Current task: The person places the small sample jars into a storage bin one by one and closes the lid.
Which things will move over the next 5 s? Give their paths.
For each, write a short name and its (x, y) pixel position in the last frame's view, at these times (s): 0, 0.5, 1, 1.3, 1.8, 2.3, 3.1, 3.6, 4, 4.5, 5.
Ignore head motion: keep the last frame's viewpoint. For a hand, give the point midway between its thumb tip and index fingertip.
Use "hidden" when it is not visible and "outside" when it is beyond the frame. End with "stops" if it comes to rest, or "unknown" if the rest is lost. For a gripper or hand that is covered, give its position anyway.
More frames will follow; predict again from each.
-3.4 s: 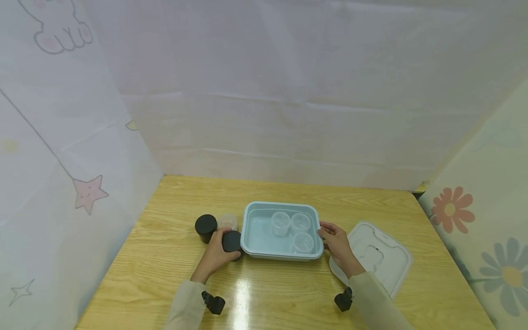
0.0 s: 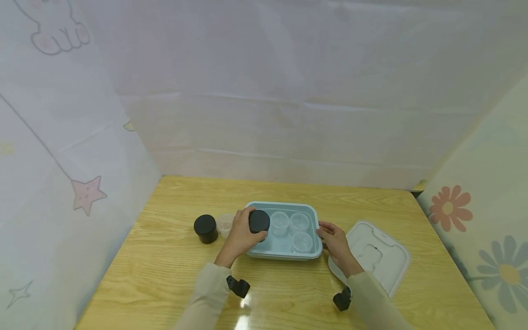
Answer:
black round jar: (259, 224) (269, 228) (278, 231) (281, 233) (282, 236) stops
left hand: (267, 220) (277, 225) (285, 229) (289, 232) (290, 236) (290, 237) (285, 233) (271, 225) (258, 222) (236, 221) (217, 222)

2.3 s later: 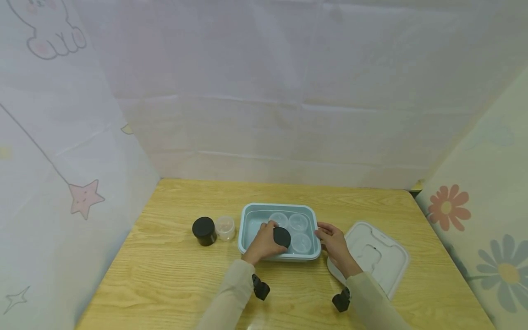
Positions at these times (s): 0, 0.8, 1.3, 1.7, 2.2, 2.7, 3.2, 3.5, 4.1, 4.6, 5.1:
left hand: (289, 238) (283, 235) (269, 226) (256, 223) (234, 222) (215, 224) (207, 223) (208, 225) (209, 227) (205, 223) (210, 216)

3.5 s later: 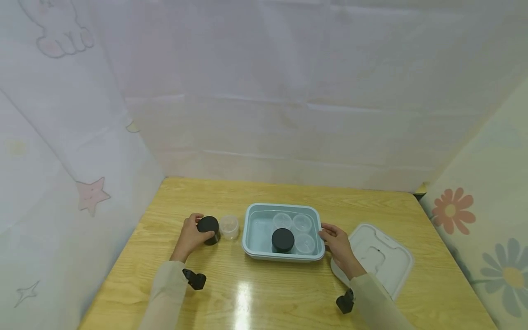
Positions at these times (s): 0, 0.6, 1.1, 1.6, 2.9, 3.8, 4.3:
black round jar: (209, 230) (209, 229) (205, 226) (210, 219) (238, 204) (259, 207) (259, 213)
left hand: (212, 224) (213, 226) (209, 222) (214, 215) (244, 200) (265, 202) (265, 208)

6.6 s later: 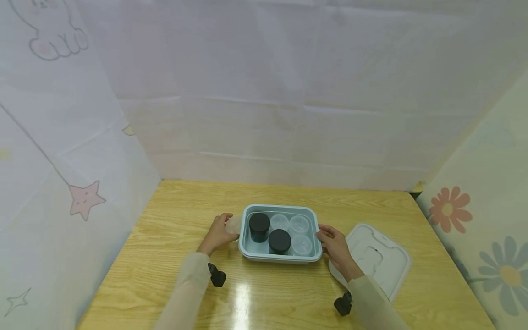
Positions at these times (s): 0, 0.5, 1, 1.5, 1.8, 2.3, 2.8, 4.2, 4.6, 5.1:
clear plastic jar: (233, 227) (233, 226) (228, 219) (235, 214) (242, 218) (253, 227) (254, 230) (257, 236) (257, 237) (258, 243)
left hand: (241, 226) (241, 225) (235, 216) (244, 211) (251, 216) (261, 227) (262, 231) (263, 235) stops

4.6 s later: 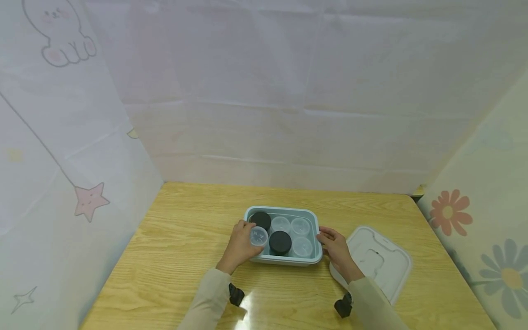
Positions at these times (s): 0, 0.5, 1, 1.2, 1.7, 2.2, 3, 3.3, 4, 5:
left hand: (264, 238) (261, 237) (253, 237) (247, 241) (247, 259) (267, 273) (312, 276) (320, 271) (334, 268) (341, 278)
right hand: (323, 232) (324, 233) (324, 232) (328, 231) (344, 237) (371, 240) (397, 244) (408, 247) (423, 250) (418, 253)

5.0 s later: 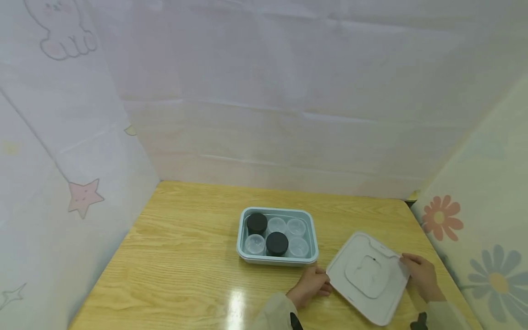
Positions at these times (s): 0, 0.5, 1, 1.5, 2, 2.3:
white bin lid: (368, 276) (375, 271) (360, 263) (338, 257) (312, 255) (299, 254)
left hand: (336, 280) (338, 274) (320, 261) (296, 248) (270, 240) (257, 238)
right hand: (411, 257) (413, 247) (402, 243) (383, 245) (360, 248) (349, 249)

